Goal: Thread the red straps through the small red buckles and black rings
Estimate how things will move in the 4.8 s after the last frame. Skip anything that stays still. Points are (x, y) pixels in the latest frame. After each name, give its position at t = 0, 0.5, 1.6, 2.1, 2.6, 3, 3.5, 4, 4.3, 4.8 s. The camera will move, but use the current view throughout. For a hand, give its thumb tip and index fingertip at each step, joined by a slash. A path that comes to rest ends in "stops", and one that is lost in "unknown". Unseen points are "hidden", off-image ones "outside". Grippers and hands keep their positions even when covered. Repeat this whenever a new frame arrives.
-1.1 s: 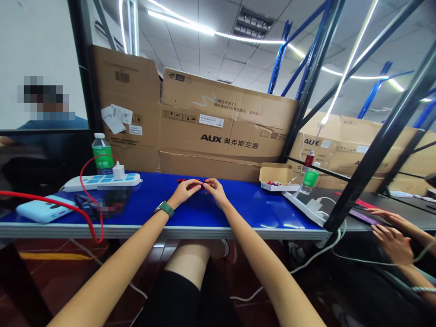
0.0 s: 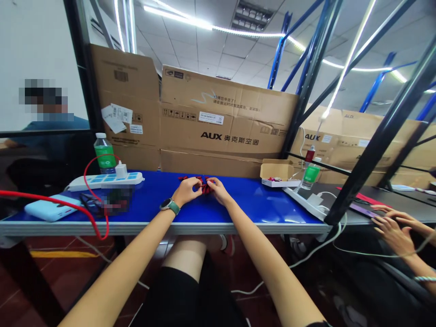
red strap: (183, 179) hidden (185, 180) (190, 183) (195, 178) stops
red strap: (204, 188) (201, 182) hidden (221, 182) (215, 179) (213, 181) stops
left hand: (201, 189)/(202, 188) (198, 186)/(199, 185) (193, 189)/(191, 186) (192, 188)/(192, 183) (203, 186)/(200, 181) (201, 189)/(199, 185) (199, 188)/(201, 184) (201, 189)/(202, 184) (201, 188)/(201, 180) (202, 193)/(202, 192)
right hand: (206, 183)/(207, 181) (205, 183)/(206, 182) (226, 189)/(229, 183) (218, 191)/(217, 183) (212, 187)/(210, 179) (210, 188)/(208, 182) (208, 189)/(207, 182) (208, 189)/(207, 182) (208, 189)/(206, 182) (205, 193)/(205, 195)

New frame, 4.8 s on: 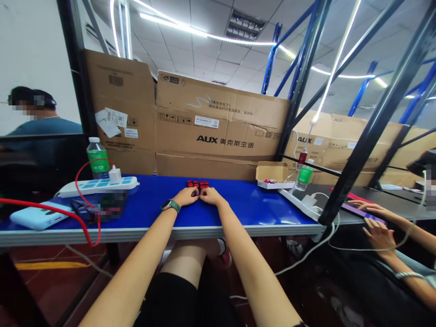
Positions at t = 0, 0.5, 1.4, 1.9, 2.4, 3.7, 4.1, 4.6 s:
red strap: (190, 183) (189, 184) (191, 191) (201, 187) (196, 189) (211, 187) (208, 198) (194, 186)
left hand: (197, 197)/(198, 196) (190, 191)/(192, 187) (187, 194)/(191, 190) (203, 196)/(203, 186) (198, 193)/(201, 188) (200, 193)/(201, 187) (194, 187)/(198, 182) (189, 183)/(189, 183)
right hand: (201, 197)/(201, 199) (204, 191)/(203, 185) (191, 200)/(192, 193) (207, 183)/(204, 181) (203, 185)/(203, 187) (227, 175)/(218, 177) (203, 183)/(202, 184) (196, 192)/(197, 189)

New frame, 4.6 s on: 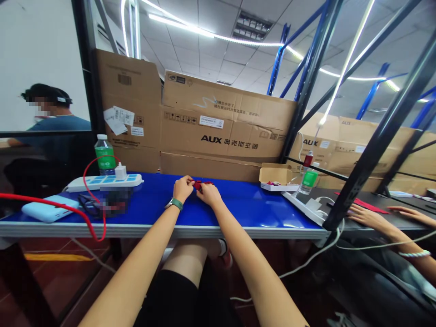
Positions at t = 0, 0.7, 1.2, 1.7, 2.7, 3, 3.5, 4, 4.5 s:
red strap: (198, 185) (190, 183) (185, 182) (172, 193) (173, 190) stops
small dark buckle: hidden (201, 187) (201, 187) (209, 189) (222, 193) stops
left hand: (192, 182)/(193, 182) (177, 179)/(177, 176) (165, 179)/(166, 174) (167, 172)/(165, 165) (185, 194)/(196, 183) (188, 193)/(196, 187) (198, 194)/(202, 190) (202, 192)/(204, 185) (201, 191)/(202, 186)
right hand: (199, 191)/(200, 189) (199, 191)/(201, 185) (200, 192)/(201, 185) (221, 186)/(222, 187) (199, 194)/(194, 192) (197, 195)/(196, 192) (203, 188)/(203, 188) (209, 184)/(206, 186) (206, 182)/(207, 187)

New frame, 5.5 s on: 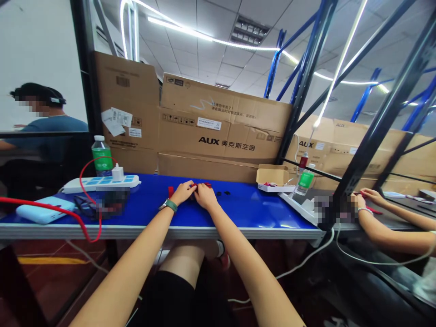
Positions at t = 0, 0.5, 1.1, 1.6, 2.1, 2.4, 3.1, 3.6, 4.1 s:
red strap: (196, 186) (190, 184) (186, 180) (184, 182) (192, 190) (194, 203) (182, 196) (182, 196) hidden
left hand: (195, 187)/(195, 189) (182, 180)/(181, 180) (169, 176)/(167, 174) (159, 179)/(156, 175) (184, 177)/(184, 177) (187, 186)/(179, 184) (178, 196)/(184, 191) (201, 196)/(202, 181) (199, 190)/(201, 184)
right hand: (195, 191)/(197, 189) (193, 191)/(198, 188) (195, 191)/(198, 187) (200, 190)/(202, 187) (221, 188)/(220, 186) (211, 188)/(212, 187) (211, 182)/(208, 181) (212, 180)/(213, 179) (208, 184)/(206, 182)

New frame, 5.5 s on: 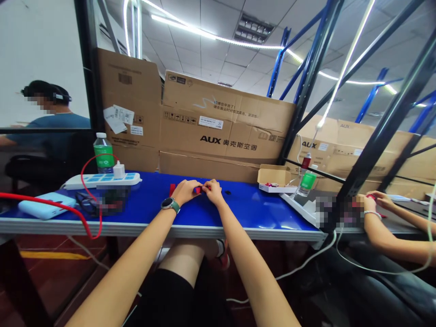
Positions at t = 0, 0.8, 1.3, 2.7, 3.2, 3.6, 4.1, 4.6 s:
red strap: (200, 189) (199, 184) (203, 183) (182, 181) (183, 186) (192, 205) (185, 204) (179, 202)
left hand: (200, 193)/(203, 187) (202, 189)/(201, 182) (195, 186)/(198, 177) (167, 172)/(170, 177) (174, 167)/(179, 170) (192, 186)/(189, 181) (191, 191)/(191, 192) (188, 192)/(190, 188)
right hand: (204, 188)/(203, 188) (205, 182)/(206, 186) (218, 178)/(214, 178) (195, 193)/(198, 189) (222, 184)/(224, 181) (219, 189)/(219, 185) (207, 191)/(211, 188) (210, 181)/(208, 180)

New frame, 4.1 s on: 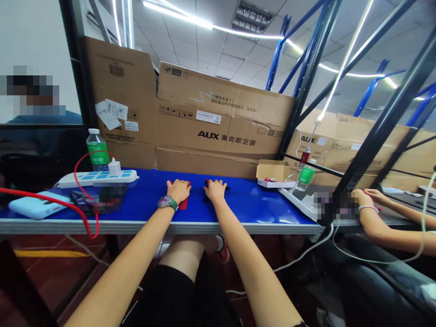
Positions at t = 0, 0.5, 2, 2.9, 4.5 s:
red strap: (184, 201) (179, 199) hidden (171, 195) (171, 195)
red strap: (207, 183) (200, 181) (199, 183) (205, 179) (218, 181)
left hand: (189, 187)/(190, 188) (186, 189)/(188, 184) (197, 188)/(200, 181) (195, 183)/(196, 177) (196, 189)/(196, 184)
right hand: (206, 187)/(210, 184) (209, 177)/(206, 176) (203, 181)/(202, 183) (215, 177)/(213, 174) (231, 171)/(229, 177)

